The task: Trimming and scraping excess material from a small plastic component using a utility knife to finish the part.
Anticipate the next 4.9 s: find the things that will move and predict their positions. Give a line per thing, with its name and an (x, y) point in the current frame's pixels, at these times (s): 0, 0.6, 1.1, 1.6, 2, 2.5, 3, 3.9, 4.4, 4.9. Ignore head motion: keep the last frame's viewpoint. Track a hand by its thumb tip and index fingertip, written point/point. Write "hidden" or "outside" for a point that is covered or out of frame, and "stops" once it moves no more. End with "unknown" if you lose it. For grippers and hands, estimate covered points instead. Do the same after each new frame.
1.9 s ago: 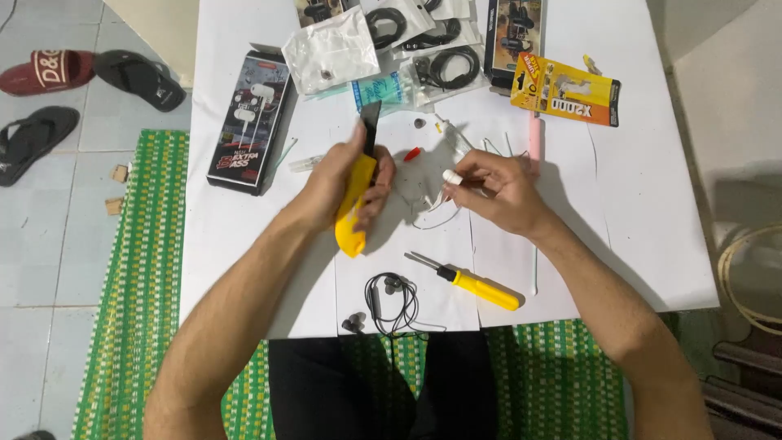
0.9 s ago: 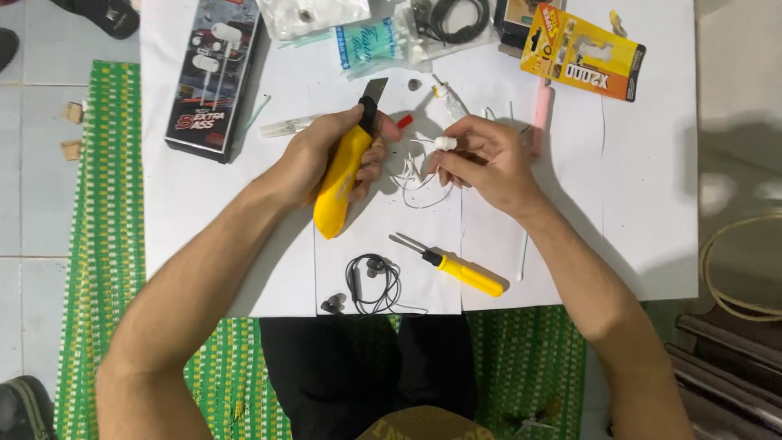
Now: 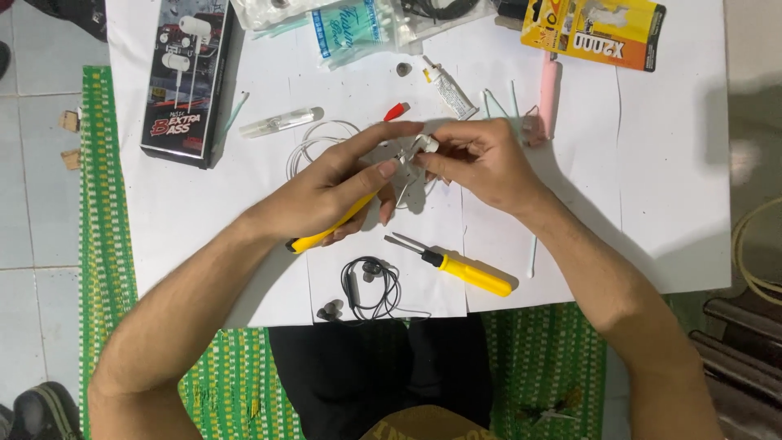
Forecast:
yellow and black utility knife: (348, 208) (352, 212) (351, 211) (353, 211) (362, 194) (365, 192) (366, 197) (360, 216) (389, 152) (407, 154)
white wired earphones: (409, 161) (408, 162) (406, 158) (409, 157) (406, 148) (406, 148) (406, 150) (392, 149) (423, 106) (449, 94)
left hand: (384, 166)/(416, 134) (388, 172)/(424, 130) (387, 179)/(425, 126) (386, 180)/(424, 125) (395, 186)/(426, 136) (401, 188)/(422, 135) (404, 193)/(422, 138) (394, 176)/(395, 118) (393, 78)/(368, 32) (374, 58)/(411, 57)
right hand: (421, 162)/(424, 157) (422, 159)/(422, 170) (425, 160)/(421, 166) (430, 158)/(423, 159) (432, 154)/(424, 148) (432, 156)/(433, 147) (434, 162)/(436, 149) (437, 159)/(441, 134) (393, 200)/(415, 125) (414, 195)/(427, 120)

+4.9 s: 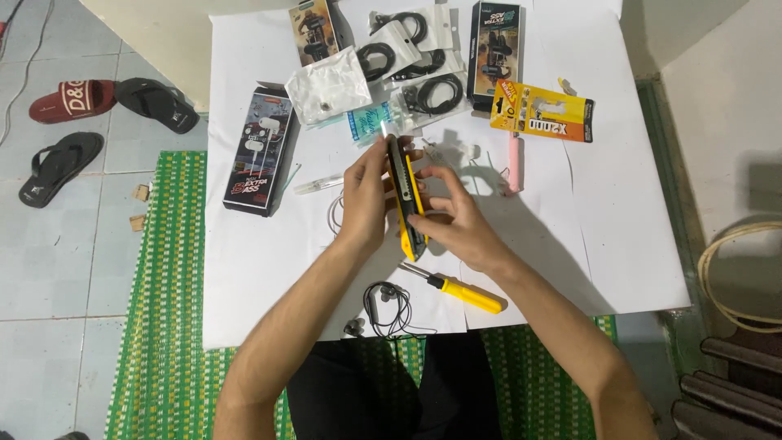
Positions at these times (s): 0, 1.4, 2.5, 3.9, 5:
yellow and black utility knife: (406, 196) (495, 154) (444, 171) (431, 201) (432, 201)
white wired earphones: (430, 156) (427, 176) (397, 198) (383, 185) (385, 187)
left hand: (384, 135)/(407, 137) (434, 148)/(448, 165) (408, 197)/(418, 213) (393, 180)/(400, 191) (391, 165)/(412, 184)
right hand: (411, 225)/(419, 176) (478, 151)/(476, 148) (438, 183)/(432, 179) (426, 204)/(428, 218) (426, 204)/(431, 219)

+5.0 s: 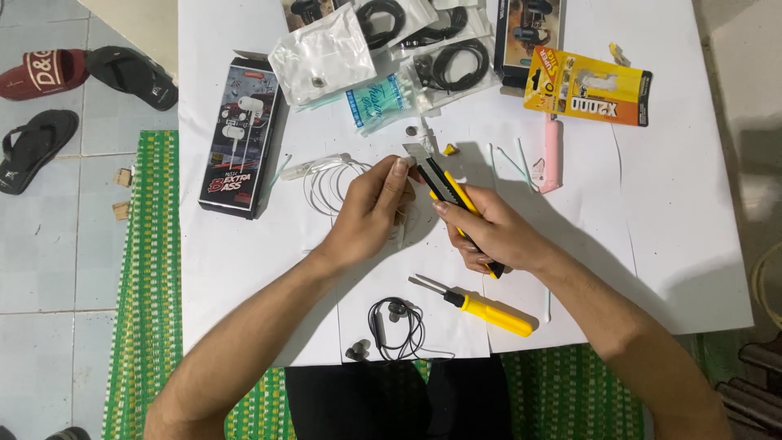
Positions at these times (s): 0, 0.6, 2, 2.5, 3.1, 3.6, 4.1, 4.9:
left hand: (401, 163)/(426, 184) (394, 162)/(413, 168) (412, 173)/(430, 179) (404, 159)/(427, 173) (404, 159)/(425, 164) (409, 159)/(431, 174) (409, 164)/(426, 162) (414, 166)/(432, 164)

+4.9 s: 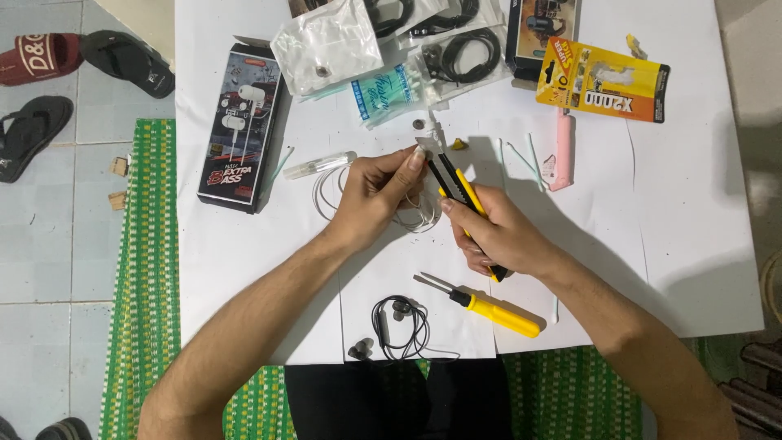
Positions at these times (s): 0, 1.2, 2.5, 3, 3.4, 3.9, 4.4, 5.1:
left hand: (422, 159)/(440, 157) (410, 159)/(423, 144) (414, 156)/(430, 146) (417, 161)/(430, 146) (412, 156)/(433, 149) (409, 153)/(427, 139) stops

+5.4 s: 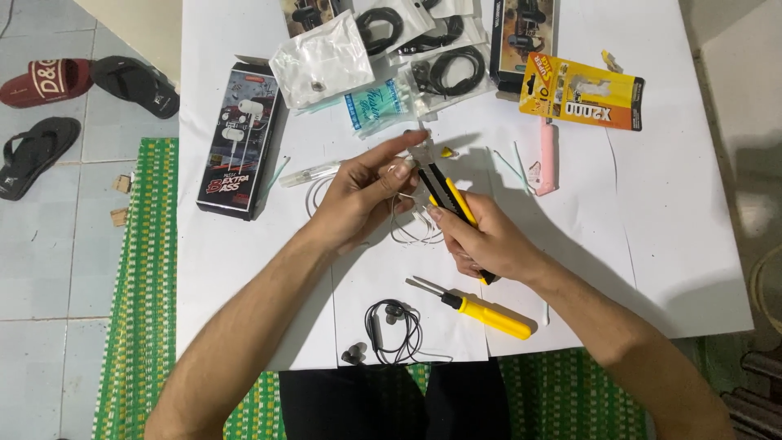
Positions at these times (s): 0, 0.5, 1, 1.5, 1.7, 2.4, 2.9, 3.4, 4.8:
yellow and black utility knife: (450, 208) (450, 208) (453, 211) (450, 211) (450, 210) (452, 212) (450, 211) (448, 210) (461, 188)
white wired earphones: (402, 202) (405, 204) (404, 200) (402, 200) (402, 199) (404, 200) (404, 204) (402, 208) (426, 211)
left hand: (405, 167)/(422, 141) (408, 165)/(430, 166) (408, 168)/(420, 157) (405, 168)/(416, 153) (402, 167)/(412, 155) (410, 168)/(420, 156) (407, 170)/(418, 161) (409, 170)/(418, 163) (432, 218)/(435, 193)
right hand: (437, 211)/(448, 231) (437, 209)/(451, 234) (441, 214)/(452, 234) (441, 214)/(450, 233) (440, 213)/(447, 235) (439, 210)/(447, 235) (441, 213)/(448, 232) (440, 214)/(447, 234) (445, 197)/(457, 219)

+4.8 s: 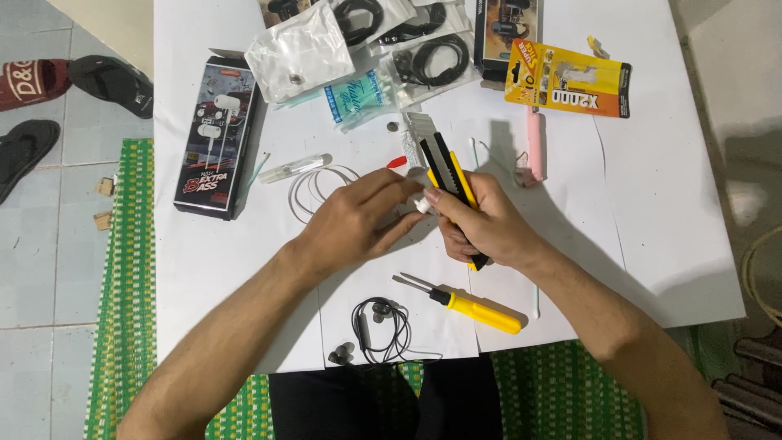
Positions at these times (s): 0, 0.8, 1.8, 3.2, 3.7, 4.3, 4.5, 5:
yellow and black utility knife: (448, 181) (450, 189) (452, 180) (438, 210) stops
white wired earphones: (413, 205) (418, 220) (412, 210) (388, 208) stops
left hand: (419, 213)/(422, 187) (419, 208)/(411, 216) (425, 221)/(435, 199) (386, 179)/(395, 164) (392, 181)/(399, 179) (390, 167)/(391, 191) (395, 173)/(391, 198) (397, 168)/(398, 190)
right hand: (432, 191)/(445, 213) (435, 202)/(446, 220) (438, 194)/(448, 216) (429, 221)/(440, 236) (429, 221)/(440, 238) stops

